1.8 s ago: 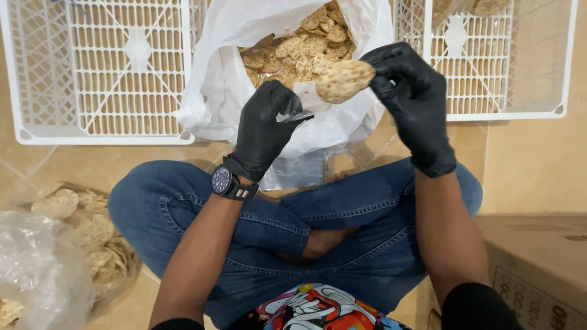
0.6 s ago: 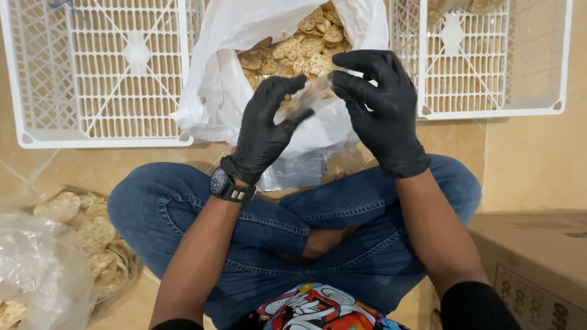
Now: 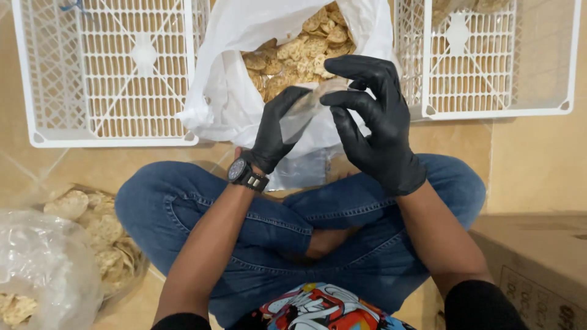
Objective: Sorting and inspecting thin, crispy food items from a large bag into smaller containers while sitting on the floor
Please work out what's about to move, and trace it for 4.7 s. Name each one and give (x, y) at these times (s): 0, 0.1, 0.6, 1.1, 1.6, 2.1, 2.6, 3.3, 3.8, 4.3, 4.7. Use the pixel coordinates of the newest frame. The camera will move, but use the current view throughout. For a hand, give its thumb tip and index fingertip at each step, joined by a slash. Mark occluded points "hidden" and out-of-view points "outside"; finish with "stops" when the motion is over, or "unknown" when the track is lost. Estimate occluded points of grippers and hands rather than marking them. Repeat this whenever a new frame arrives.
small clear plastic bag: (308, 106) (315, 104) (304, 94) (295, 92) (300, 94) (307, 94) (313, 106) (313, 103) (306, 102) (313, 104) (310, 100)
round tempeh chip: hidden hidden hidden hidden hidden (348, 42) (296, 91) (291, 90) (326, 70) (317, 80) (318, 99)
left hand: (314, 112)/(315, 98) (318, 112)/(316, 97) (307, 104)/(299, 103) (308, 100)/(290, 99) (307, 100)/(289, 102) (305, 105)/(287, 107) (309, 109)/(292, 97) (312, 114)/(299, 104) (317, 117)/(299, 115) (321, 119)/(299, 118) (317, 115)/(297, 111)
right hand: (340, 104)/(326, 100) (346, 95)/(335, 96) (347, 39)/(339, 38) (307, 28)/(311, 24) (302, 23)/(303, 18) (369, 36)/(363, 35) (318, 74)/(305, 74) (311, 74)/(298, 75) (346, 57)/(337, 54) (336, 65)/(329, 68) (331, 87)/(321, 85)

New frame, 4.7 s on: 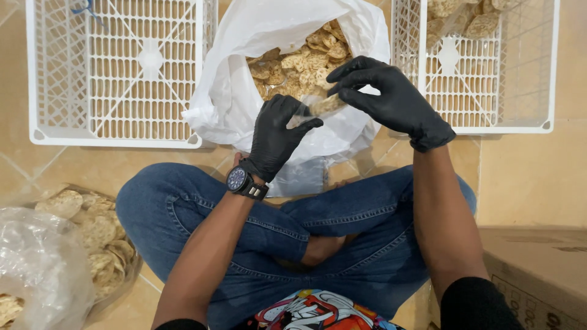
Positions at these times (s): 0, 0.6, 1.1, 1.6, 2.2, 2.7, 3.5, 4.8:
small clear plastic bag: (316, 106) (308, 104) (316, 81) (308, 67) (311, 71) (310, 84) (313, 80) (280, 104)
left hand: (322, 120)/(303, 116) (318, 121)/(308, 87) (301, 114)/(300, 104) (273, 91)/(270, 89) (259, 84)/(278, 70) (269, 88)/(290, 76) (279, 91)/(291, 88) (276, 90)/(284, 81)
right hand: (340, 93)/(329, 91) (328, 79)/(323, 78) (355, 68)/(339, 68) (383, 51)/(370, 57) (384, 71)/(362, 72) (338, 77)/(342, 55) (348, 58)/(330, 50) (287, 126)/(290, 99)

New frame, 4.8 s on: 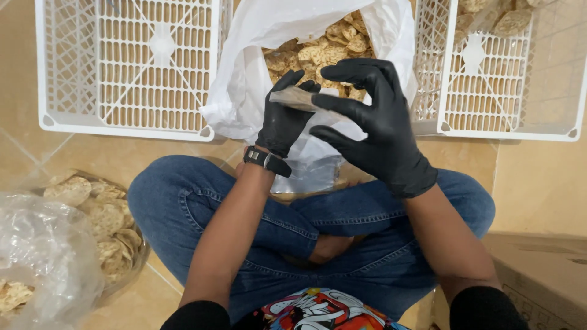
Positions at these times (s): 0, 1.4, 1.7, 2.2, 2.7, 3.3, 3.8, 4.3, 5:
small clear plastic bag: (298, 98) (308, 93) (304, 102) (287, 103) (294, 88) (292, 91) (294, 93) stops
round tempeh chip: hidden hidden hidden hidden (313, 52) (350, 84) (330, 102) (331, 102) (303, 95)
left hand: (292, 82)/(301, 73) (286, 76)/(289, 69) (287, 71)/(313, 64) (277, 69)/(284, 73) (268, 67)/(284, 68) (267, 70)/(277, 73) (267, 73)/(277, 76) (265, 72)/(276, 72) (268, 72)/(282, 68)
right hand: (310, 124)/(315, 97) (322, 99)/(329, 92) (322, 111)/(316, 112) (352, 52)/(353, 38) (316, 60)/(319, 39) (342, 82)/(354, 80) (338, 96)/(336, 90) (343, 100)/(340, 95) (322, 92)/(328, 95)

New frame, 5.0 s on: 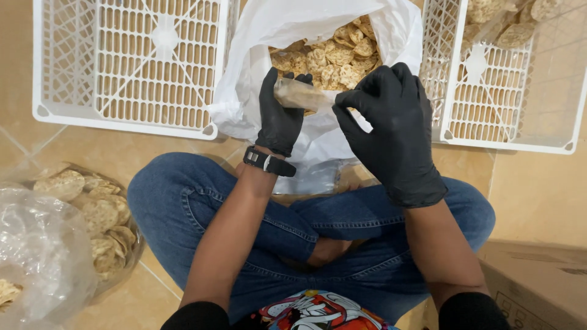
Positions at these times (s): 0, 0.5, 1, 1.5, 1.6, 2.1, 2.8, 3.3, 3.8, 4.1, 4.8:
small clear plastic bag: (303, 95) (310, 97) (297, 107) (304, 101) (306, 101) (307, 96) (301, 77) (299, 84) (299, 86) (300, 87) (306, 95)
round tempeh chip: hidden hidden hidden (377, 104) (361, 115) (325, 94) (303, 93) (299, 92) (296, 90) (298, 92) (300, 93)
left hand: (275, 72)/(288, 69) (288, 83)/(287, 67) (276, 76)/(301, 68) (276, 71)/(290, 76) (276, 72)/(288, 77) (279, 73)/(290, 76) (282, 76)/(300, 64) (282, 75)/(300, 62) (272, 75)/(298, 63) (273, 75)/(297, 65) (274, 71)/(296, 66)
right hand: (336, 97)/(342, 100) (372, 73)/(364, 78) (352, 90)/(352, 73) (397, 74)/(393, 76) (382, 86)/(381, 89) (343, 87)/(343, 88) (408, 47)/(396, 45) (354, 90)/(352, 76) (336, 105)/(343, 67) (333, 82)/(341, 54) (366, 51)/(371, 49)

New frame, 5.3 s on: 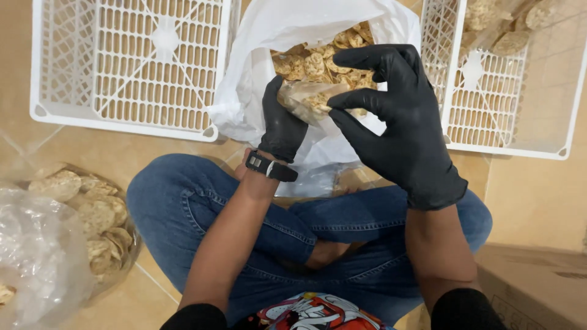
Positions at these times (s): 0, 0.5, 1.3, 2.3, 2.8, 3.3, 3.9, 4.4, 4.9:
small clear plastic bag: (310, 101) (309, 88) (312, 71) (303, 96) (306, 101) (308, 95) (304, 104) (301, 110) (307, 105)
round tempeh chip: (321, 103) (307, 94) hidden hidden hidden hidden hidden hidden hidden
round tempeh chip: hidden hidden hidden (331, 81) (373, 60) (335, 92) hidden hidden hidden
round tempeh chip: hidden hidden hidden hidden (327, 65) (327, 65) (327, 65) (325, 63) (364, 51)
left hand: (282, 76)/(299, 74) (279, 81)/(305, 71) (277, 73)/(302, 64) (283, 69)/(310, 63) (277, 73)/(285, 73) (278, 73)/(288, 76) (276, 76)/(293, 78) (277, 77)/(299, 74) (278, 80)/(290, 79)
right hand: (333, 100)/(335, 105) (331, 144)/(328, 86) (379, 71)/(366, 46) (331, 84)/(330, 74) (394, 48)/(395, 52) (346, 75)/(361, 88) (417, 37)/(403, 44) (329, 74)/(339, 50) (380, 49)/(387, 55)

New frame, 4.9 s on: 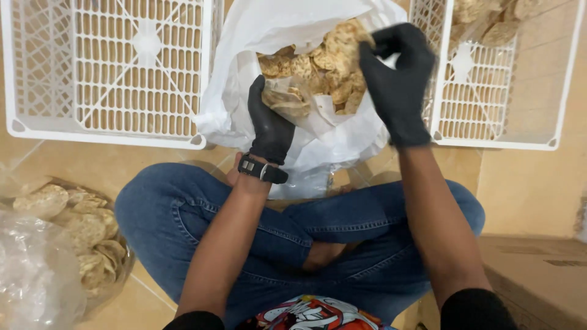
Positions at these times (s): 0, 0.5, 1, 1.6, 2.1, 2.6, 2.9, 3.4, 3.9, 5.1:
small clear plastic bag: (293, 103) (297, 100) (301, 100) (302, 108) (286, 102) (290, 101) (293, 102) (293, 99) (295, 97) (353, 84)
round tempeh chip: (346, 46) (351, 108) (331, 97) hidden hidden hidden hidden hidden hidden hidden
round tempeh chip: hidden hidden hidden hidden hidden hidden (347, 50) (304, 103) hidden hidden
left hand: (263, 78)/(274, 77) (260, 80)/(272, 73) (268, 82)/(274, 72) (267, 84)/(270, 76) (250, 72)/(267, 72) (252, 74)/(263, 74) (256, 77)/(266, 77) (259, 77)/(272, 72) (256, 78)/(269, 68) (319, 81)/(347, 87)
right hand: (363, 43)/(369, 49) (363, 110)/(369, 122) (335, 96)/(351, 110) (373, 59)/(361, 60) (319, 63)/(322, 49) (327, 63)/(331, 58) (369, 45)/(363, 46) (316, 100)/(320, 106) (325, 109)/(334, 92) (331, 106)/(356, 75)

